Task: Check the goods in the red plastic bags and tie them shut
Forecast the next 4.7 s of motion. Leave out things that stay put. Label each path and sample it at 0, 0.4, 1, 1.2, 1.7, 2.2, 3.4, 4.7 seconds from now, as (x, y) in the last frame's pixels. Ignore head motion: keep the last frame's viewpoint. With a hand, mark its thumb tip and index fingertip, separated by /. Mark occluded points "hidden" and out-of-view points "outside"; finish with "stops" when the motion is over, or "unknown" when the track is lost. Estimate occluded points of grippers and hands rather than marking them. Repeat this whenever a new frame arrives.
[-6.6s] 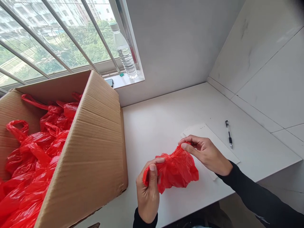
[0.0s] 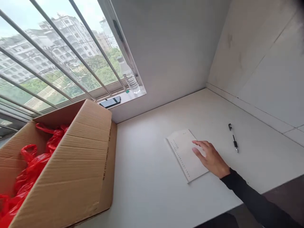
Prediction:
black and clear pen: (234, 138) (242, 136) (218, 149) (213, 146) (196, 130) (194, 132) (195, 132) (192, 141)
right hand: (196, 150)/(194, 144) (237, 143)/(247, 145) (208, 152)/(209, 154) (199, 146)/(201, 148) (185, 132)/(186, 133) (184, 134)/(184, 135) (186, 134)/(184, 135) (184, 147)/(182, 148)

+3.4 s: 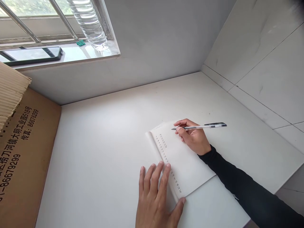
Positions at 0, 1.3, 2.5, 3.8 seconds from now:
black and clear pen: (199, 127) (194, 142) stops
left hand: (174, 192)/(170, 166) (178, 192)/(172, 166) (180, 193)/(172, 166) (180, 194)/(172, 166)
right hand: (178, 129)/(175, 129) (173, 149)/(171, 150) stops

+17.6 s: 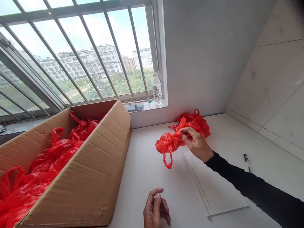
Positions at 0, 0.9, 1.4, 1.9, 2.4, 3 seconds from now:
white paper notepad: (215, 182) (215, 182) (215, 182) (215, 182) (226, 183) (225, 183)
red plastic bag: (170, 142) (178, 198) (181, 197) (178, 197) (169, 186) (180, 196)
left hand: (159, 192)/(163, 191) (178, 207)/(183, 199) (178, 209)/(183, 207) (173, 210)/(177, 207) (161, 191)/(160, 191) (160, 190)/(159, 190)
right hand: (182, 136)/(179, 135) (193, 203)/(188, 199) (192, 186)/(190, 168) (186, 204)/(179, 193) (205, 188)/(198, 174) (207, 186)/(201, 183)

